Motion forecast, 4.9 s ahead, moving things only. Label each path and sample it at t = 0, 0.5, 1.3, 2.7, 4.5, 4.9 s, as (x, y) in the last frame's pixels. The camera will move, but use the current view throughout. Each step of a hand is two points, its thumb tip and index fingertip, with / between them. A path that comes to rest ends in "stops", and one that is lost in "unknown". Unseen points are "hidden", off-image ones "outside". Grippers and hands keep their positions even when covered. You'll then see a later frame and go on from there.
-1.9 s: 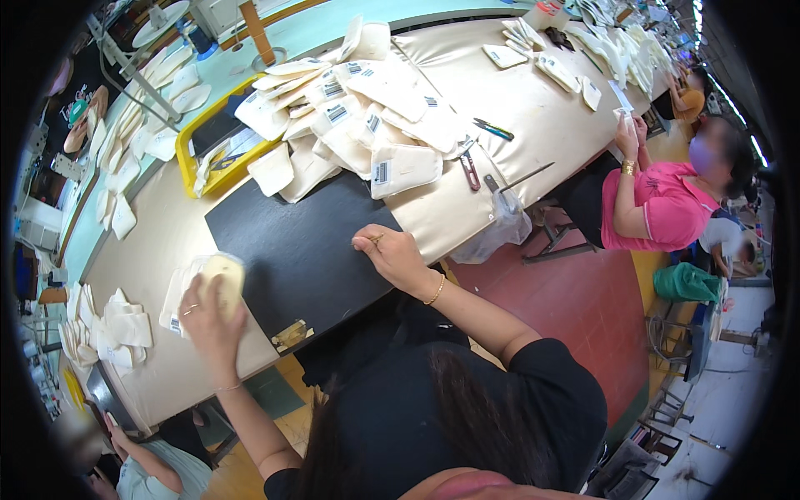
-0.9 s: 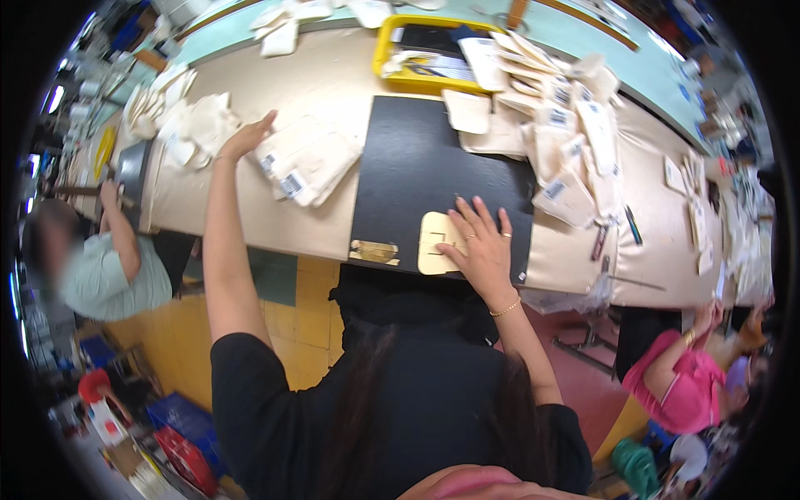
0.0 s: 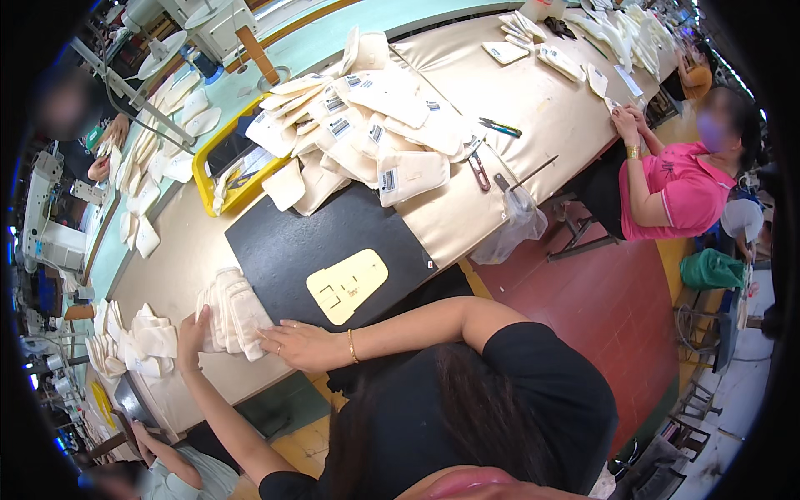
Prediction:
thin gold marking pen: hidden (270, 329) (306, 303) hidden hidden (380, 269)
stack of cream shoe tongues: (235, 314) (245, 312) (245, 316) (237, 318) (187, 291) (193, 231)
left hand: (204, 304)/(209, 318) (255, 325)/(215, 296) (254, 334)/(204, 301) (234, 331)/(200, 303) (197, 301)/(162, 282) (203, 223)/(171, 219)
right hand: (288, 357)/(263, 340) (300, 359)/(273, 340) (310, 324)/(290, 296) outside (334, 346)/(320, 349) (379, 283)/(368, 279)

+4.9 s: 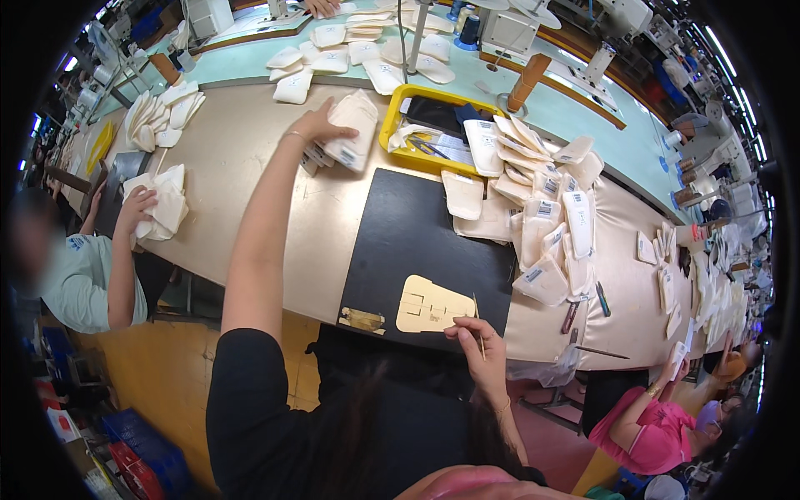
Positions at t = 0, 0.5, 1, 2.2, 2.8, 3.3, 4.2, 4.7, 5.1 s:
thin gold marking pen: (479, 325) (479, 299) (463, 298) hidden (439, 235) stops
white tissue: hidden hidden hidden hidden hidden hidden (465, 398) (475, 395) (465, 328)
left hand: (356, 135)/(327, 98) (346, 99)/(327, 81) (354, 178)/(347, 175) (435, 322)/(443, 295) (436, 324)/(445, 295) (437, 326)/(447, 297) (436, 340)/(446, 311) (448, 353)/(452, 303) (443, 288)/(470, 306)
right hand: (460, 330)/(454, 319) (451, 318)/(457, 296) (438, 310)/(444, 292) (426, 302)/(453, 271) (451, 393)/(451, 396) (450, 399)/(450, 403) (466, 393)/(469, 397) (473, 392)/(464, 379) (504, 310)/(503, 287)

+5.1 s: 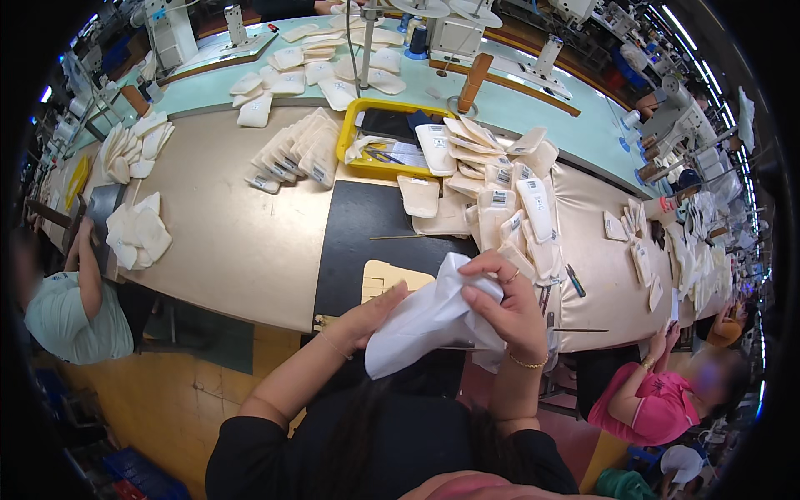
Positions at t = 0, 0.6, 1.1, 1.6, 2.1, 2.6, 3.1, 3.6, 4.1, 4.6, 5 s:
white tissue: (431, 319) (441, 243) (409, 229) (425, 460) (519, 447) (534, 458) (543, 477) (544, 496) (537, 436) (524, 308) (452, 217)
left hand: (406, 283)/(438, 300) (386, 224)/(400, 213) (347, 222)/(358, 200) (221, 483)/(245, 484) (493, 451)/(551, 453) (452, 466)/(548, 439) (516, 452)/(560, 435) outside/(576, 457) (538, 441)/(581, 364) (515, 367)/(533, 257) (434, 315)/(418, 178)
right hand: (463, 293)/(459, 272) (494, 272)/(544, 206) (509, 277)/(516, 252) (672, 438)/(679, 418) (626, 489)/outside outside outside outside outside (523, 412)/(575, 337) (509, 321)/(529, 211)

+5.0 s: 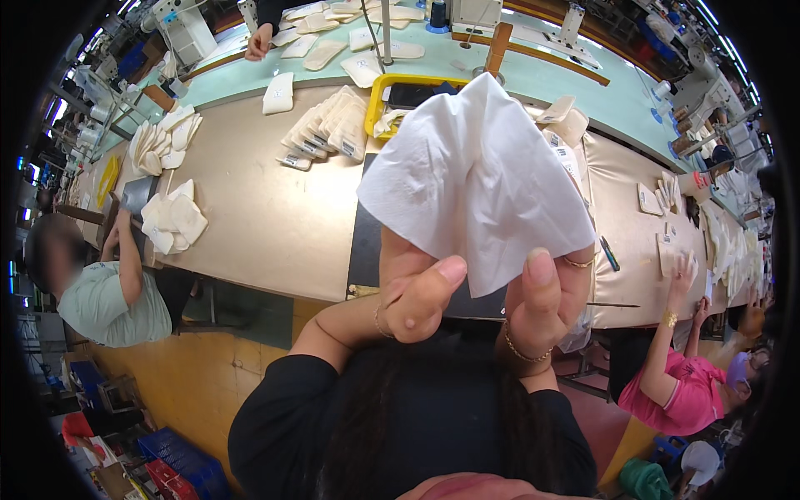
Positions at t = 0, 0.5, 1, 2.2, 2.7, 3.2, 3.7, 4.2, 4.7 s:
white tissue: (476, 181) (522, 207) (484, 256) (468, 462) (537, 494) (517, 456) (492, 388) stops
left hand: (451, 273)/(435, 141) (469, 348)/(502, 278) (449, 265)/(388, 189) (317, 297)/(412, 226) (390, 316)/(468, 274) (482, 283)/(503, 266) (468, 314)/(477, 323) (465, 322)/(471, 332) (464, 325)/(470, 333)
right hand: (525, 278)/(547, 168) (547, 222)/(547, 186) (456, 260)/(483, 199) (540, 470)/(545, 444) (586, 467)/(559, 466) (605, 435)/(545, 413) (380, 304)/(384, 299) stops

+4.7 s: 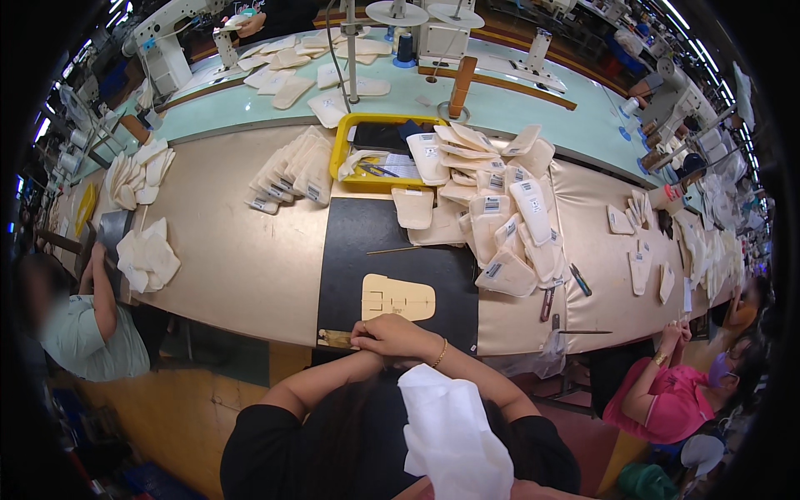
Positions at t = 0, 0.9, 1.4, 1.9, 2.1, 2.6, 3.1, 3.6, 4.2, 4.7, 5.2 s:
white tissue: (452, 435) (452, 435) (452, 435) (462, 460) (440, 466) (389, 425) hidden hidden (398, 417) (372, 248) (400, 265)
left hand: (435, 362)/(442, 370) (443, 360)/(449, 367) (455, 358)/(460, 364) (459, 358)/(463, 364) (462, 358)/(466, 364) (467, 357)/(471, 362) (472, 349)/(476, 352) (492, 331)/(497, 331) (468, 362)/(470, 366) (467, 359)/(472, 365) (354, 276)/(364, 257)
right hand: (354, 342)/(355, 339) (355, 341)/(357, 340) (354, 336)/(348, 329) (498, 465)/(402, 474) outside/(405, 484) (395, 495)/(413, 485) outside outside (398, 484)/outside (355, 273)/(355, 240) (396, 254)/(403, 221)

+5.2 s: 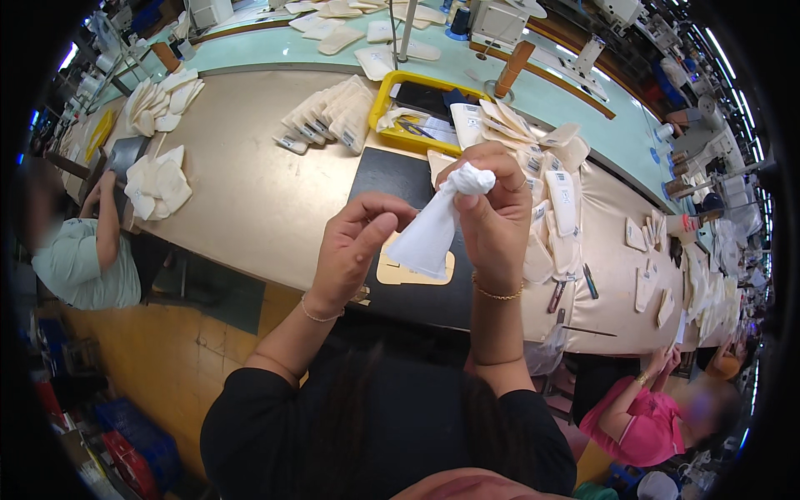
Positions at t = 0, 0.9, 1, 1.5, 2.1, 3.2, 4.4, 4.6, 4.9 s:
pale yellow slotted template: (414, 266) (414, 266) (414, 266) (414, 266) (414, 266) (414, 266) (427, 302) (415, 281) (404, 261)
thin gold marking pen: (420, 211) (420, 211) (420, 211) (420, 211) (420, 211) (493, 274) (471, 288) (456, 267) (483, 275)
white tissue: (440, 219) (399, 240) (389, 242) (311, 284) hidden hidden hidden hidden hidden
single cream shoe tongue: (440, 165) (440, 165) (440, 165) (440, 165) (440, 165) (449, 173) (433, 253) (438, 246) (438, 246)
left hand: (390, 222)/(403, 205) (379, 256)/(381, 247) (365, 261)/(366, 251) (301, 286)/(303, 290) (312, 242)/(306, 243) (430, 180)/(439, 162) (415, 285)/(415, 246) (411, 306)/(425, 267) (398, 282)/(416, 254)
right hand: (448, 201)/(463, 170) (404, 269)/(385, 252) (395, 274)/(376, 258) (350, 291)/(335, 289) (381, 262)/(376, 253) (472, 258)/(467, 253) (453, 285)/(459, 285) (436, 263)/(443, 264) (462, 266)/(466, 264)

